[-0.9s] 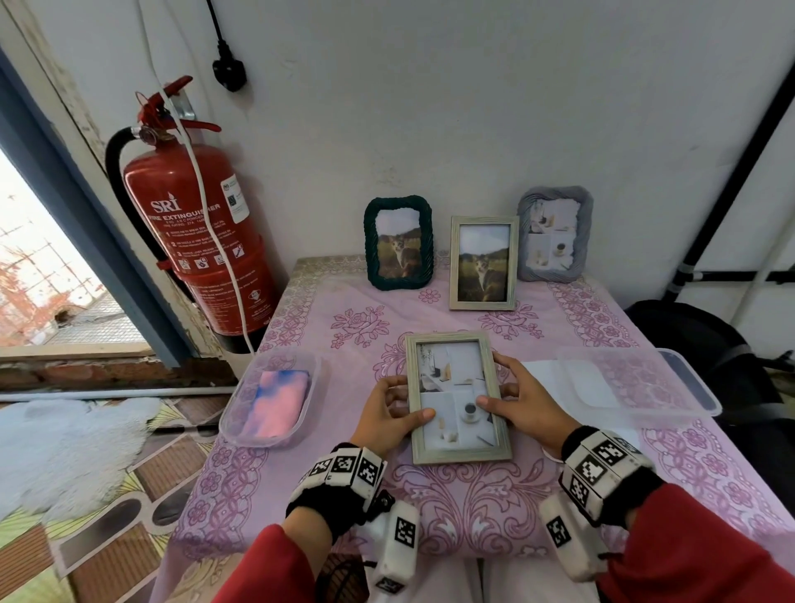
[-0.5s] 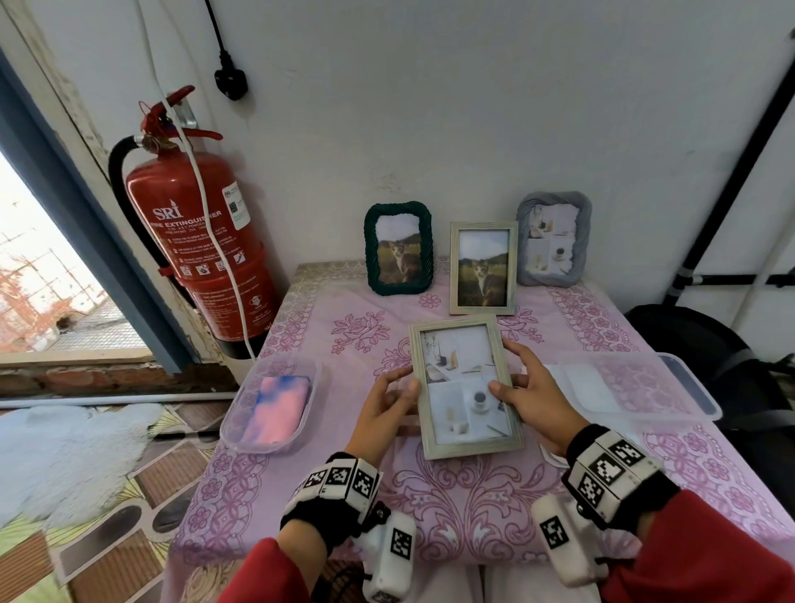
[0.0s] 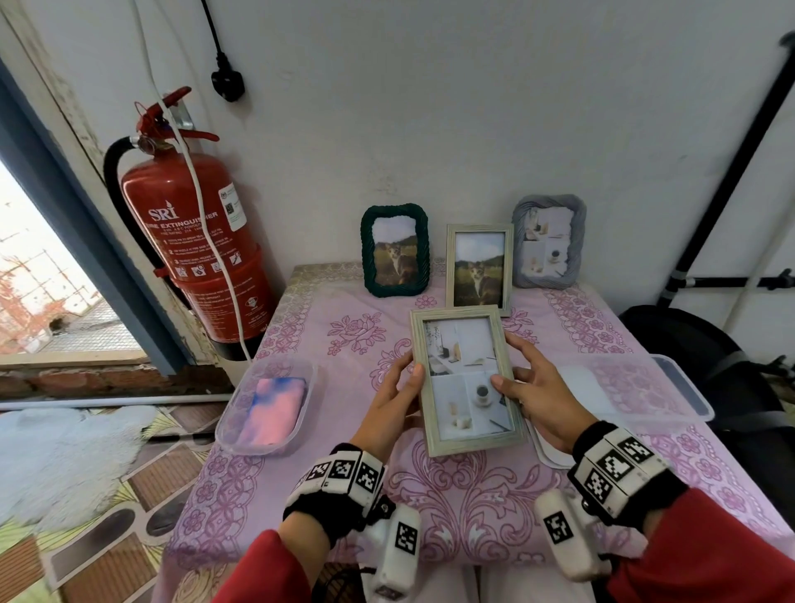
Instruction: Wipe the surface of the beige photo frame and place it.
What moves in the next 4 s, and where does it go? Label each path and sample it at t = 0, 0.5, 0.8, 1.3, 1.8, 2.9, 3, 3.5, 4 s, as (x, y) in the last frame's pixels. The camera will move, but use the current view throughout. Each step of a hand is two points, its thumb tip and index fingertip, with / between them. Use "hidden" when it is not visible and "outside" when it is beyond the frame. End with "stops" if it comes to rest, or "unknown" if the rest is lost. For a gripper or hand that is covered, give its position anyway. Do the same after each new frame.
beige photo frame with collage picture: (466, 379) (455, 375) (439, 369) (401, 329) (360, 298) (334, 287) (335, 289) (331, 292) (331, 294)
left hand: (423, 367)/(427, 349) (422, 370)/(407, 329) (408, 361)/(395, 321) (366, 323)/(356, 284) (328, 293)/(317, 257) (309, 289)/(298, 264) (309, 290)/(300, 266) (305, 295)/(298, 281) (296, 298)/(286, 282)
right hand: (490, 377)/(493, 332) (480, 374)/(488, 326) (469, 349)/(477, 310) (426, 304)/(436, 271) (386, 277)/(394, 252) (351, 273)/(360, 257) (352, 275)/(361, 260) (348, 279)/(359, 269) (363, 277)/(371, 268)

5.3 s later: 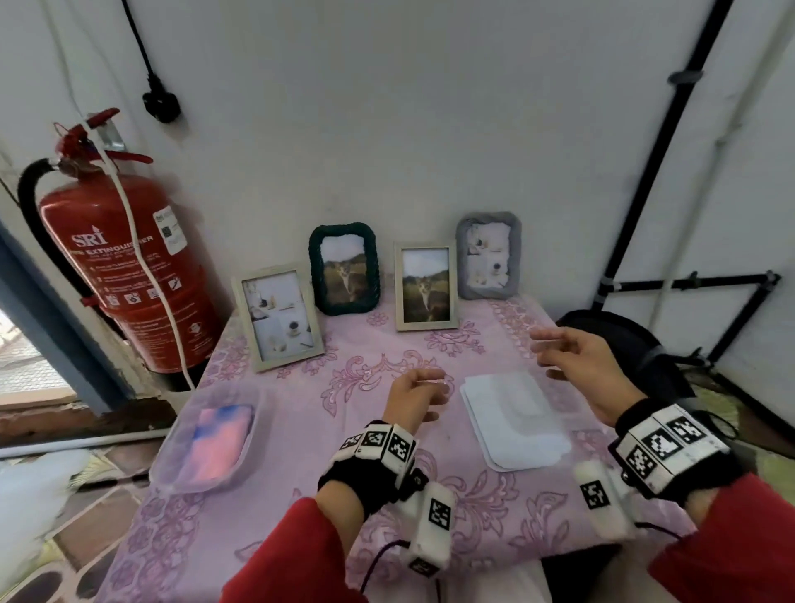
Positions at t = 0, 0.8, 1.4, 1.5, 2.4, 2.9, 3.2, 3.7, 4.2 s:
stack of white paper sheets: (514, 419) (517, 421) (526, 417) (531, 418) (471, 395) (446, 362) (467, 356) (562, 327) (557, 364)
empty clear plastic container: (559, 393) (561, 392) (569, 389) (570, 390) (576, 389) (599, 392) stops
left hand: (442, 393)/(446, 378) (486, 427)/(460, 404) (499, 423)/(483, 399) (501, 422)/(486, 398) (439, 404)/(431, 376) (418, 375)/(410, 344) (442, 363)/(432, 324) (517, 377)/(517, 320) (526, 399)/(519, 348)
right hand: (545, 358)/(532, 337) (595, 401)/(602, 359) (597, 396)/(602, 357) (596, 394)/(602, 358) (581, 387)/(595, 350) (479, 357)/(486, 329) (494, 362)/(495, 342) (584, 338)/(584, 322) (580, 374)/(581, 350)

